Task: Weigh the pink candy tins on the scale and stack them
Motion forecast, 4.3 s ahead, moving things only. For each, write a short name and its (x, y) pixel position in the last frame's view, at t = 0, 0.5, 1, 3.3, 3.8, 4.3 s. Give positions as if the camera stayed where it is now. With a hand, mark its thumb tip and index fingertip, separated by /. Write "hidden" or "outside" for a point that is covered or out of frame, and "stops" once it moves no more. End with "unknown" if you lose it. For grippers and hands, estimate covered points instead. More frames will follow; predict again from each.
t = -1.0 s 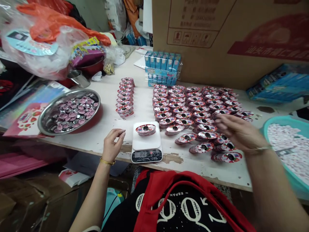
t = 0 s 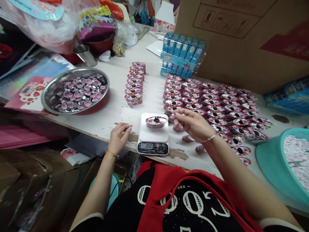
pink oval candy tin: (156, 121) (156, 121) (156, 121) (151, 74) stops
pink oval candy tin: (174, 77) (174, 77) (174, 77) (158, 117) (155, 121) (155, 118)
left hand: (131, 128)/(133, 127) (141, 123)/(143, 116) (152, 123)/(154, 116) (155, 113)/(155, 116) (147, 128)/(144, 117) (147, 154)/(139, 125)
right hand: (175, 115)/(173, 113) (177, 137)/(176, 142) (164, 121)/(164, 126) unknown

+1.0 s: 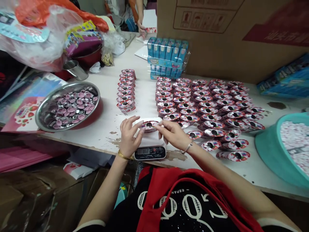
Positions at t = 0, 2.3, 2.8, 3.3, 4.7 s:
pink oval candy tin: (149, 126) (141, 78) stops
pink oval candy tin: (163, 80) (150, 122) (148, 126) stops
left hand: (144, 129)/(145, 122) (147, 118)/(148, 121) (140, 135)/(136, 123) (145, 160)/(133, 132) (136, 138)/(133, 126)

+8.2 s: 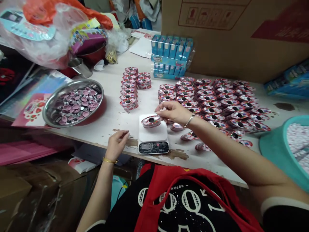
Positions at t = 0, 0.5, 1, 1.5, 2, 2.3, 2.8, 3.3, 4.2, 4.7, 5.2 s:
left hand: (129, 134)/(130, 132) (130, 134)/(131, 132) (131, 134)/(132, 132) (131, 133)/(132, 131) (131, 133)/(132, 131) (131, 133)/(132, 131) (131, 133)/(132, 131) (131, 133)/(132, 131) (134, 129)/(134, 121) (146, 125)/(145, 115) (129, 132)/(127, 128)
right hand: (157, 113)/(157, 112) (152, 117)/(150, 118) (154, 112)/(153, 111) (155, 116)/(154, 117) (152, 119)/(149, 119) (152, 116)/(148, 117) (152, 116)/(146, 117) (147, 116)/(146, 114) unknown

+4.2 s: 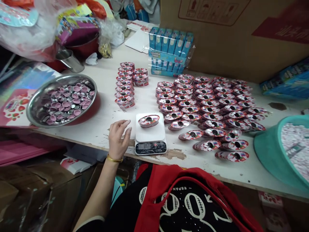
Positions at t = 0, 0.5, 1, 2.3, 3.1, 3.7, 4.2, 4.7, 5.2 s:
pink oval candy tin: (149, 121) (149, 121) (149, 121) (149, 121) (150, 120) (154, 125) (150, 115) (144, 77) (143, 80)
pink oval candy tin: (165, 84) (165, 84) (165, 84) (165, 84) (165, 84) (165, 84) (165, 84) (165, 84) (162, 78)
left hand: (131, 129)/(131, 121) (143, 125)/(142, 115) (125, 132)/(123, 128) (124, 131)/(123, 127) (152, 128)/(151, 115) (152, 128)/(155, 119) (148, 115)/(152, 108) (150, 78)/(150, 73) (160, 76)/(161, 77)

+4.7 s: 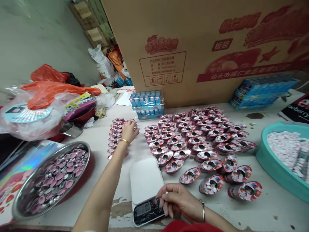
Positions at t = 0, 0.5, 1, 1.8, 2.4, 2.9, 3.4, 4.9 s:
pink oval candy tin: (151, 128) (148, 126) (147, 175) stops
left hand: (139, 128)/(138, 123) (144, 126)/(147, 126) (142, 172)/(144, 165) (122, 194)/(123, 186) stops
right hand: (160, 195)/(158, 195) (166, 196)/(164, 199) (173, 218)/(174, 217) (143, 172)/(142, 175) unknown

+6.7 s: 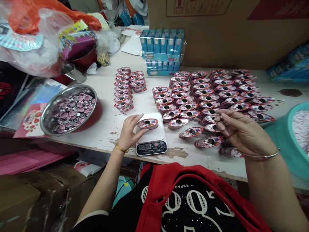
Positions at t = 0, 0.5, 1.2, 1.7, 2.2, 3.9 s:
pink oval candy tin: (147, 124) (147, 123) (145, 111) (141, 99) (137, 89) (137, 89)
pink oval candy tin: (161, 90) (161, 90) (161, 90) (158, 88) (144, 96) (145, 125)
left hand: (146, 129)/(143, 115) (134, 122)/(132, 113) (145, 114)/(146, 106) (149, 93)/(154, 83) (142, 102)/(144, 93) (130, 137)/(127, 127)
right hand: (221, 116)/(217, 111) (228, 115)/(224, 111) (230, 111)/(224, 107) (236, 113)/(231, 110) (208, 126)/(200, 124) (167, 112)/(168, 108)

